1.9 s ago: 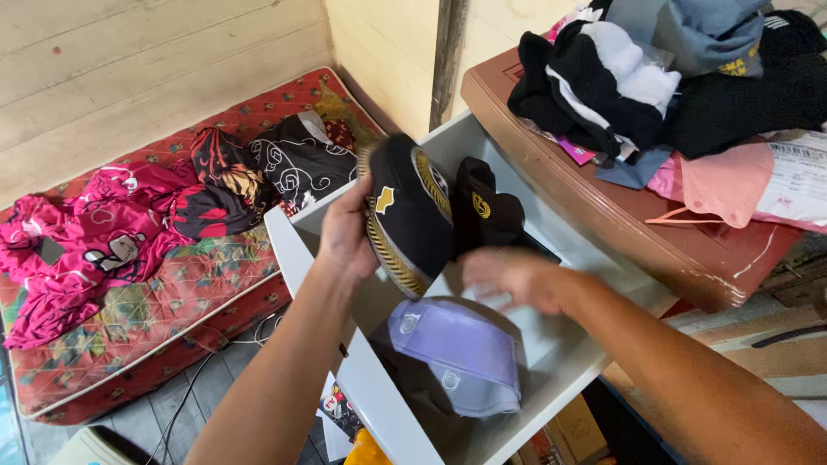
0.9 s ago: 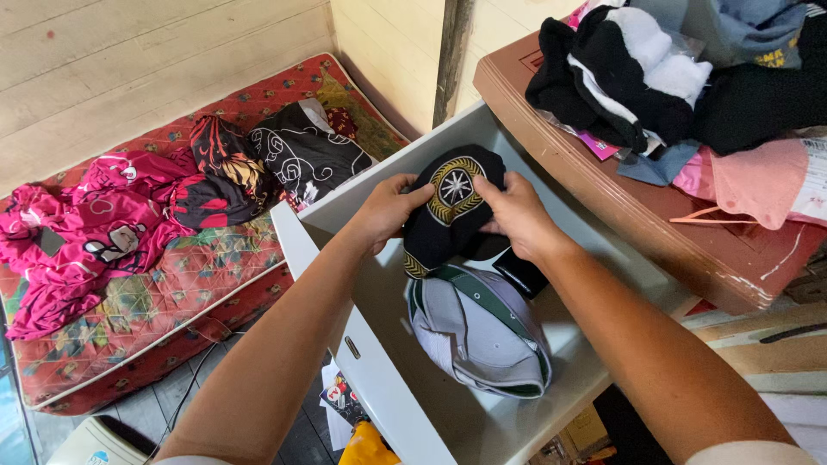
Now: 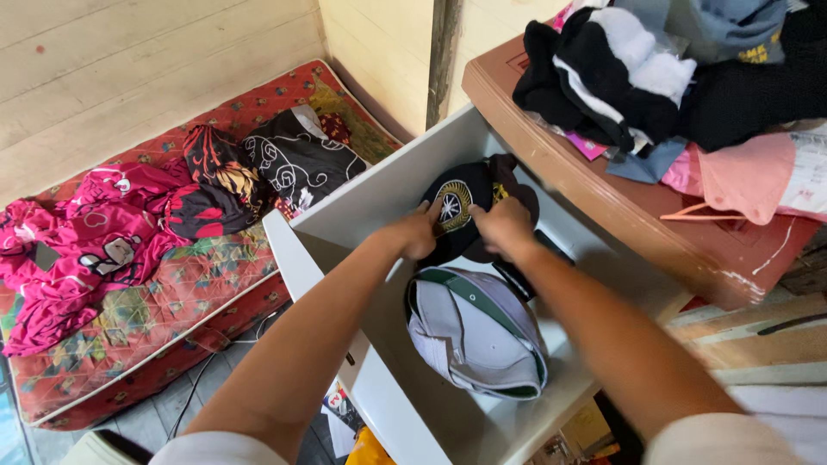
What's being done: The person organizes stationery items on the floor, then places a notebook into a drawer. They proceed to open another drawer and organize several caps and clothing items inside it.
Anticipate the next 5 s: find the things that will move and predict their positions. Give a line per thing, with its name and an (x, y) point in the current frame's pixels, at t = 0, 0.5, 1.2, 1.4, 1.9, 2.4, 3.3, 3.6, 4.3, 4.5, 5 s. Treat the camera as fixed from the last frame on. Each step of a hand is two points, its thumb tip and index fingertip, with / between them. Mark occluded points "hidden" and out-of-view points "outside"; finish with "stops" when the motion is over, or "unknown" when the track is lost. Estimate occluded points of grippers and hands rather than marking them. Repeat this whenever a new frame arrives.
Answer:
black cap with gold embroidery: (454, 211) (435, 267) stops
purple checkered cap with green lining: (498, 297) (492, 286) (409, 275) (417, 268) (346, 154) (458, 355) (453, 363) stops
soft white knit skullcap: (437, 320) (437, 320) (422, 257) (429, 242) (522, 230) (515, 275) (467, 208) (473, 189) (474, 190) (477, 190) (487, 157)
stiff white cap with green lining: (488, 342) (488, 342) (468, 302) (468, 263) (469, 167) (486, 216) (510, 291) (510, 291) (503, 292) (505, 275) (478, 247)
left hand: (428, 239)/(436, 196) (426, 217)/(408, 186) (407, 191)/(402, 192) (391, 180)/(397, 187) (268, 113)/(284, 117) (441, 318)/(455, 279) (443, 203)/(436, 183) (440, 199)/(435, 180) (441, 223)/(454, 203) (444, 211)/(454, 192) (425, 166)/(442, 188)
right hand: (465, 205)/(484, 225) (509, 279)/(495, 262) (443, 235)/(455, 209) (428, 241)/(433, 222) (559, 187)/(552, 171) (518, 247)/(514, 242) (506, 189)/(497, 184) (506, 181)/(515, 175) (517, 315)/(496, 257) (518, 296)/(516, 243) (484, 216)/(493, 201)

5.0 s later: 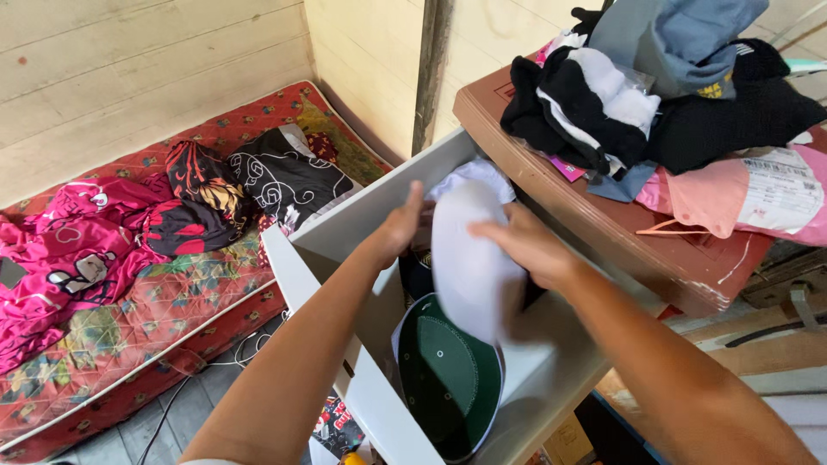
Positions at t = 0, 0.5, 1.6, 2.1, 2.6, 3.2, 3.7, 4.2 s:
purple checkered cap with green lining: (448, 377) (448, 377) (464, 276) (443, 265) (403, 198) (519, 301) (545, 298) (528, 321)
stiff white cap with green lining: (470, 258) (461, 202) (477, 204) (477, 204) (477, 204) (477, 204) (477, 204) (435, 227)
black wallet: (524, 267) (524, 267) (524, 267) (514, 280) (543, 270) (608, 248) (573, 236) (453, 176)
left hand: (417, 186)/(433, 207) (439, 247)/(440, 199) (438, 230)/(435, 229) (425, 257)/(399, 236) (371, 182)/(386, 188) (522, 320)/(467, 251) (523, 332)/(489, 257) (437, 251)/(417, 216)
right hand: (474, 231)/(482, 218) (467, 198)/(517, 194) (514, 239)/(503, 222) (523, 300)/(531, 283) (494, 291)/(505, 274) (611, 254)/(611, 213) (571, 266)/(571, 234) (448, 201)/(444, 186)

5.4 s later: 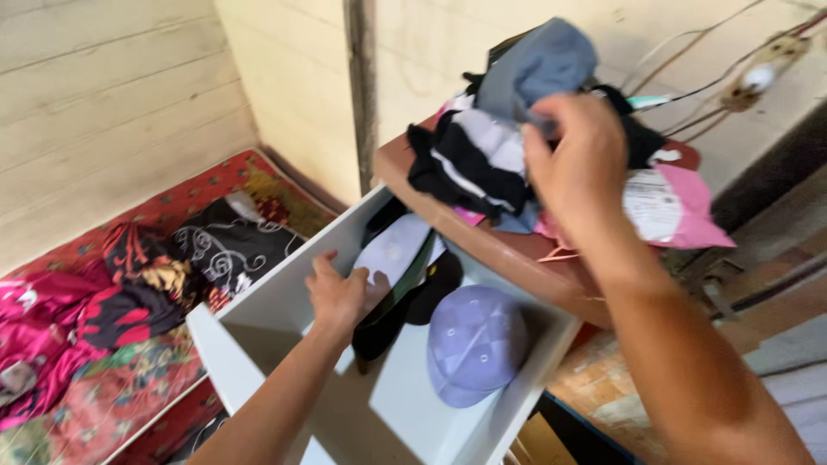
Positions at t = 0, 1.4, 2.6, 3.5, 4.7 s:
blue-grey baseball cap: (540, 71) (482, 316) (450, 323) (362, 330) (362, 330)
black and white folded socks: (478, 158) (483, 175) (342, 203) (398, 284) (283, 367)
white socks with red logo: hidden hidden (333, 215) (308, 238) (218, 283)
black socks: hidden (412, 152) (381, 214) (265, 208) (152, 273)
left hand: (364, 271)/(335, 254) (460, 183)/(436, 183) (333, 194)/(359, 194) (310, 244)/(294, 218) (198, 281)/(183, 266)
right hand: (522, 134)/(537, 110) (530, 296)/(529, 281) (434, 287)/(440, 271) (443, 251)/(440, 237) (345, 347)/(348, 331)

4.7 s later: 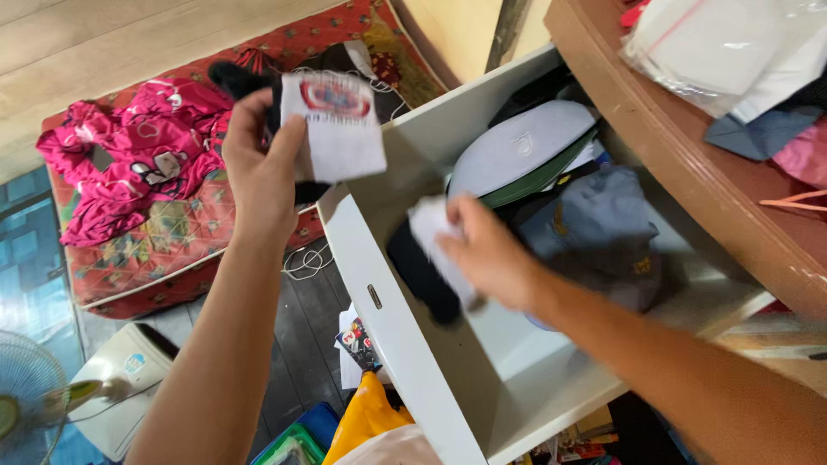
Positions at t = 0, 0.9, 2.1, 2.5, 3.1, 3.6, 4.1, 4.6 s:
black and white folded socks: (433, 258) (403, 290) stops
white socks with red logo: (331, 125) (442, 143) (403, 244) stops
black socks: (252, 97) (384, 107) (352, 144) (451, 151) (454, 136) (470, 131) (457, 126) (465, 184)
left hand: (298, 121)/(284, 99) (422, 147)/(374, 70) (347, 138)/(338, 57) (418, 153)/(410, 89) (432, 133)/(421, 105) (439, 151)/(446, 140) (444, 158)/(440, 135) (409, 147)/(424, 129)
right hand: (433, 242)/(438, 226) (489, 143)/(479, 164) (407, 196)/(408, 197) (453, 111)/(465, 69) (456, 155)/(451, 106) (476, 127)/(482, 86) (475, 136)/(467, 94) (447, 146)/(455, 106)

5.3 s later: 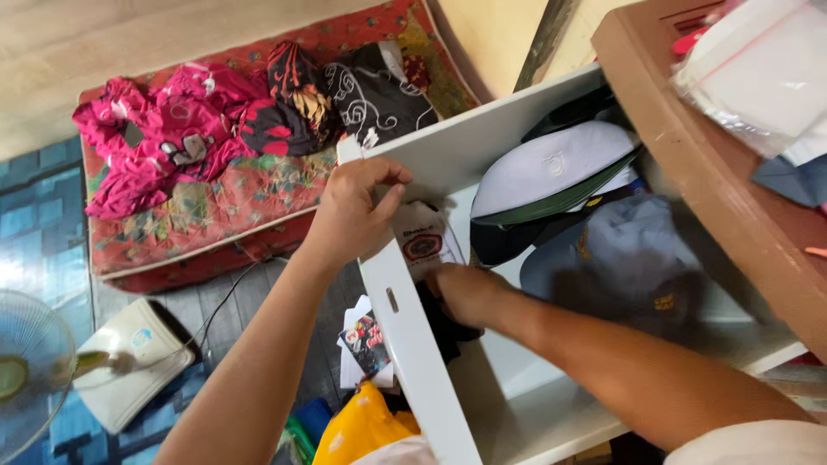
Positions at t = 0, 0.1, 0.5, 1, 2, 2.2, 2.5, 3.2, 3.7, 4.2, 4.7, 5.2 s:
clear zip bag of white masks: (762, 71) (762, 71) (762, 71) (762, 71) (756, 72) (765, 62) (784, 21) (517, 318) (493, 370) (494, 361) stops
white folded face mask: (809, 142) (809, 142) (809, 142) (809, 142) (809, 142) (809, 142) (809, 142) (809, 142) (809, 142) (809, 142) (809, 142) (813, 76)
left hand: (397, 191)/(400, 180) (410, 189)/(414, 179) (540, 169)/(541, 161) (659, 131)/(662, 96) (655, 101)/(649, 56) (667, 97)/(666, 76) (654, 36)/(664, 32) (444, 128)/(453, 127) (460, 155)/(467, 147) (517, 238)/(530, 228) (540, 272)/(532, 265) (539, 281)/(532, 252)
right hand: (442, 306)/(439, 295) (447, 310)/(444, 301) (633, 164)/(638, 152) outside (773, 68)/(802, 9) (788, 48)/outside (818, 8)/outside (522, 295)/(502, 272) (477, 342)/(459, 334) (586, 278)/(571, 248) (645, 214)/(655, 197) outside

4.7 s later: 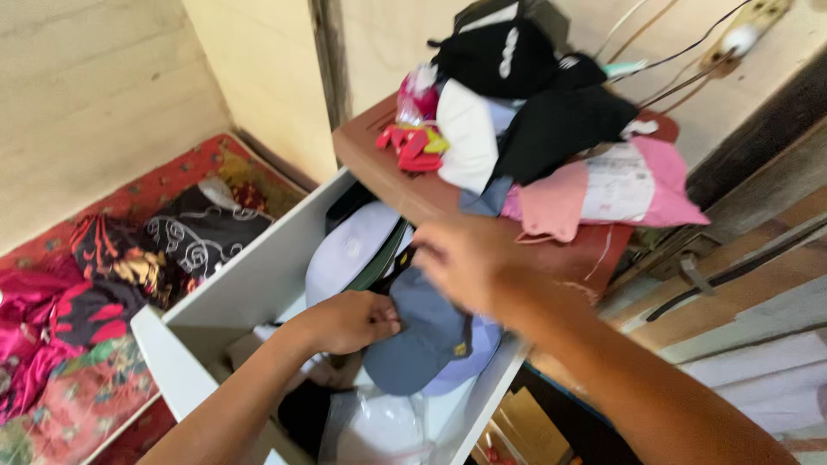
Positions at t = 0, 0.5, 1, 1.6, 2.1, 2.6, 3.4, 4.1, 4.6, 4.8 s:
white folded face mask: (467, 136) (466, 139) (460, 152) (467, 172) (319, 337) (296, 348) (296, 348) (296, 348) hidden hidden
red and yellow gloves: (412, 146) (412, 146) (412, 146) (412, 146) (412, 146) (412, 146) (405, 229) (450, 401) stops
black knit hat: (562, 129) (562, 129) (562, 129) (562, 129) (562, 129) (562, 129) (562, 129) (562, 129) (547, 145) (558, 129)
left hand: (396, 332)/(392, 328) (395, 341)/(385, 317) (390, 372)/(403, 321) (379, 308)/(383, 304) (263, 234)/(274, 233) (308, 222)/(313, 220) (419, 342)/(442, 318) (413, 310)/(429, 302) (499, 193)/(480, 158) (553, 184)/(518, 123)
right hand: (427, 258)/(430, 243) (487, 118)/(491, 88) (461, 143)/(484, 94) (503, 147)/(494, 137) (333, 320)/(325, 313) (371, 239)/(372, 233) (432, 233)/(415, 223) (458, 317)/(441, 300) (583, 123)/(620, 102) (584, 106)/(596, 88)

